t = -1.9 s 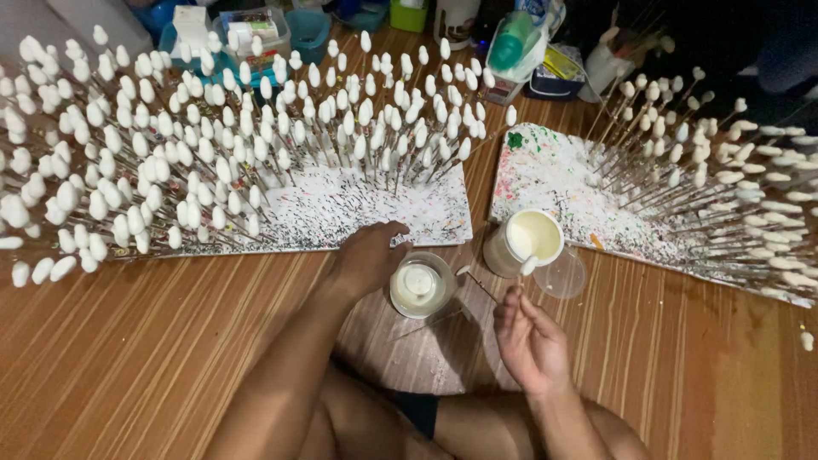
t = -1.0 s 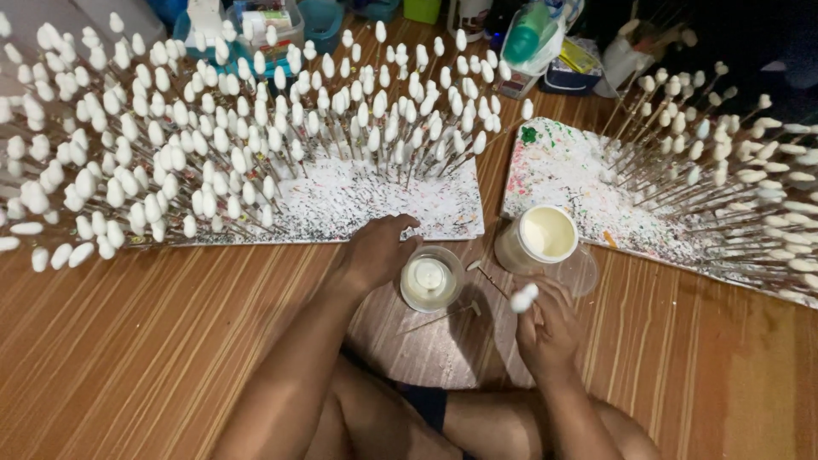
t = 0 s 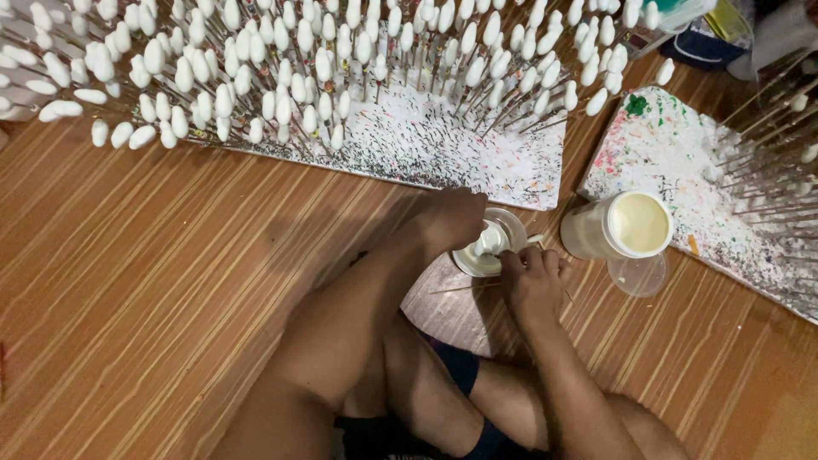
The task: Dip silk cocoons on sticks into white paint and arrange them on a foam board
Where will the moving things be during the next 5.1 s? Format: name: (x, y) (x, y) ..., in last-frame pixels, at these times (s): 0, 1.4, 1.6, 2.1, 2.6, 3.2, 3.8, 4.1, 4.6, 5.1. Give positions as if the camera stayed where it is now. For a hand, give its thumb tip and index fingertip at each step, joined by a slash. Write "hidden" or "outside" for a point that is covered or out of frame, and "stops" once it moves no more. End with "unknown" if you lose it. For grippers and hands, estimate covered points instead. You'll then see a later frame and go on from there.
white cocoon on a stick: (500, 253) (519, 254) (538, 251) (559, 263) (569, 273) (539, 245) (536, 244) (531, 246) (551, 244) (544, 246)
left hand: (478, 229)/(471, 215) (467, 220)/(465, 208) (467, 219)/(463, 207) (466, 218)/(461, 205) (464, 218)/(463, 205) (459, 216)/(459, 206) (460, 212)/(456, 197) (458, 215)/(459, 196) (445, 236)/(449, 213) (457, 208)/(460, 196)
right hand: (505, 265)/(505, 259) (528, 269)/(526, 264) (549, 265)/(542, 261) (562, 261)/(558, 256) (568, 266)/(565, 262) (549, 256)/(546, 250) (548, 258)/(548, 250) (543, 258)/(542, 253) (561, 257)/(565, 249) (546, 257)/(546, 252)

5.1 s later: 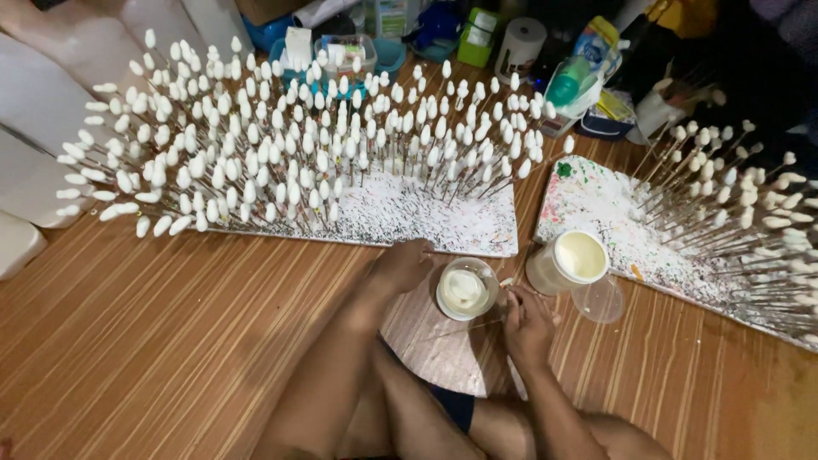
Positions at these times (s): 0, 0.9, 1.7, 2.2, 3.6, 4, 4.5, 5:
white cocoon on a stick: (506, 289) (496, 285) (501, 273) (466, 225) (410, 180) stops
left hand: (430, 262)/(431, 254) (431, 263)/(431, 254) (438, 259)/(433, 254) (457, 239)/(459, 224) (408, 180)/(413, 174) stops
right hand: (510, 298)/(509, 294) (503, 297)/(503, 295) (510, 291)/(511, 281) (465, 241)/(466, 234) (465, 244)/(475, 231) stops

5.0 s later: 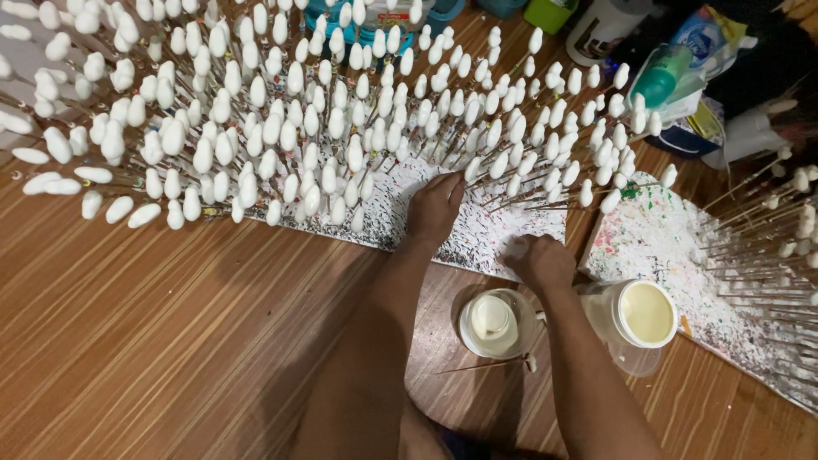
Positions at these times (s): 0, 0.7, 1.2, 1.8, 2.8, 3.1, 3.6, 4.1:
white cocoon on a stick: (542, 317) (542, 317) (548, 311) (529, 312) (623, 314) (600, 315) (586, 314) (589, 315)
plastic jar of white paint: (633, 314) (633, 314) (633, 314) (633, 314) (648, 319) (651, 324) (656, 327) (664, 330)
left hand: (458, 184)/(463, 175) (474, 222)/(473, 210) (561, 350)/(569, 333) (581, 327)/(582, 311) (636, 366)/(663, 339) (623, 367)/(663, 344) stops
right hand: (507, 263)/(520, 248) (583, 331)/(583, 306) (621, 406)/(624, 386) (580, 371)/(579, 363) (754, 385)/(745, 373) (696, 353)/(690, 346) (670, 346)/(663, 341) (677, 350)/(670, 343)

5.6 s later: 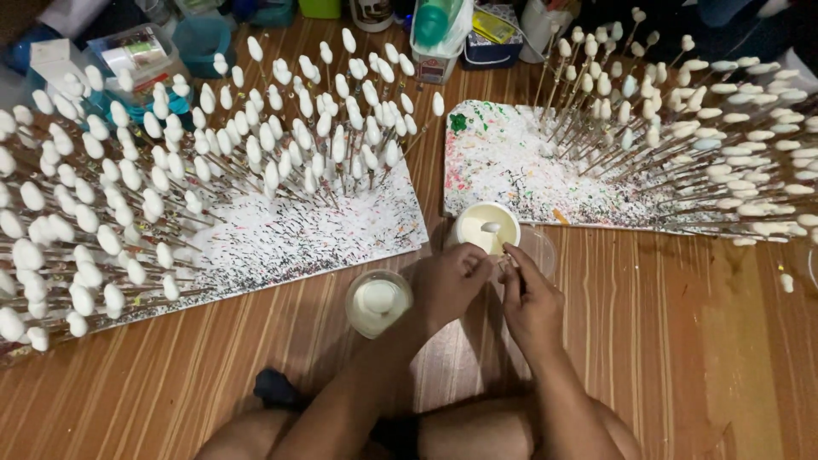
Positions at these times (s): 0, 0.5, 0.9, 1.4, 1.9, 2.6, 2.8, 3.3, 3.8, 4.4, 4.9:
white cocoon on a stick: (501, 245) (490, 242) (488, 245) (492, 253) (502, 248) (485, 256) (480, 256) (425, 287) (390, 315) stops
plastic jar of white paint: (486, 233) (477, 233) (470, 234) (465, 240) stops
left hand: (487, 264)/(482, 263) (476, 263)/(463, 245) (472, 267)/(458, 250) (424, 299)/(418, 261) (372, 318)/(369, 287) (361, 295)/(362, 266) (358, 296)/(358, 268) (345, 300)/(345, 278) (341, 311)/(340, 296) stops
right hand: (510, 269)/(505, 248) (503, 268)/(494, 250) (502, 272)/(490, 254) (503, 278)/(493, 258) (514, 274)/(508, 256) (496, 280)/(491, 257) (492, 277)/(488, 263) (450, 303)/(434, 295) (411, 325)/(402, 316) stops

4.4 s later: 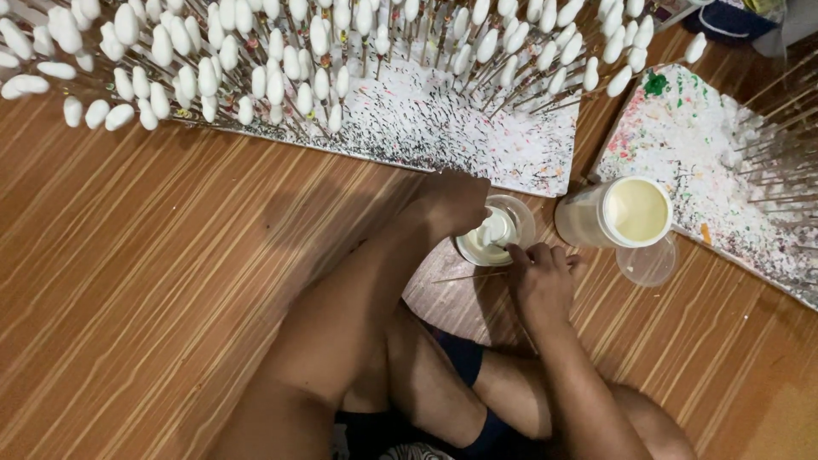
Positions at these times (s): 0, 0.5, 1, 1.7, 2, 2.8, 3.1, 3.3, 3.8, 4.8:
white cocoon on a stick: (506, 247) (505, 247) (521, 248) (572, 256) (530, 242) (544, 236) (538, 238) stops
left hand: (480, 218)/(475, 205) (481, 216)/(477, 203) (470, 206)/(465, 195) (472, 209)/(468, 194) (472, 208)/(468, 194) (465, 213)/(461, 200) (464, 214)/(461, 204) (466, 214)/(461, 203) (467, 211)/(465, 198) (465, 182)/(467, 166)
right hand: (516, 267)/(512, 253) (516, 263)/(512, 253) (535, 261)/(530, 248) (572, 252)/(573, 245) (547, 254)/(547, 247) (554, 249)/(552, 240) (551, 250)/(550, 243) (554, 251)/(550, 241) (547, 252)/(545, 241) (546, 251)/(544, 245)

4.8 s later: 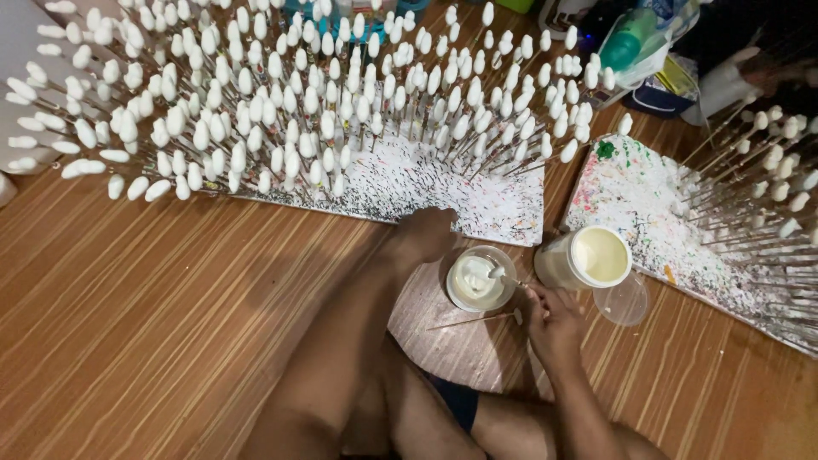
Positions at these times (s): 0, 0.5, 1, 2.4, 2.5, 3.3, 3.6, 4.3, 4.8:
white cocoon on a stick: (518, 282) (545, 252) (509, 173) (498, 168) (500, 167) hidden hidden hidden hidden
white cocoon on a stick: (474, 321) (474, 321) (474, 321) (474, 321) (474, 321) (474, 321) (511, 303) (568, 320) (693, 346)
left hand: (453, 235)/(454, 221) (453, 216)/(455, 196) (455, 212)/(456, 188) (452, 216)/(460, 187) (453, 217)/(460, 187) (476, 223)/(475, 194) (477, 245)/(478, 219) (493, 269)/(501, 250) (625, 329)/(631, 301)
right hand: (530, 294)/(528, 288) (542, 271)/(548, 255) (504, 179)/(506, 176) (497, 176)/(498, 175) (497, 176)/(499, 168) (586, 324)/(589, 309) (541, 313)/(544, 296) (566, 310)/(568, 304) (641, 317)/(647, 310)

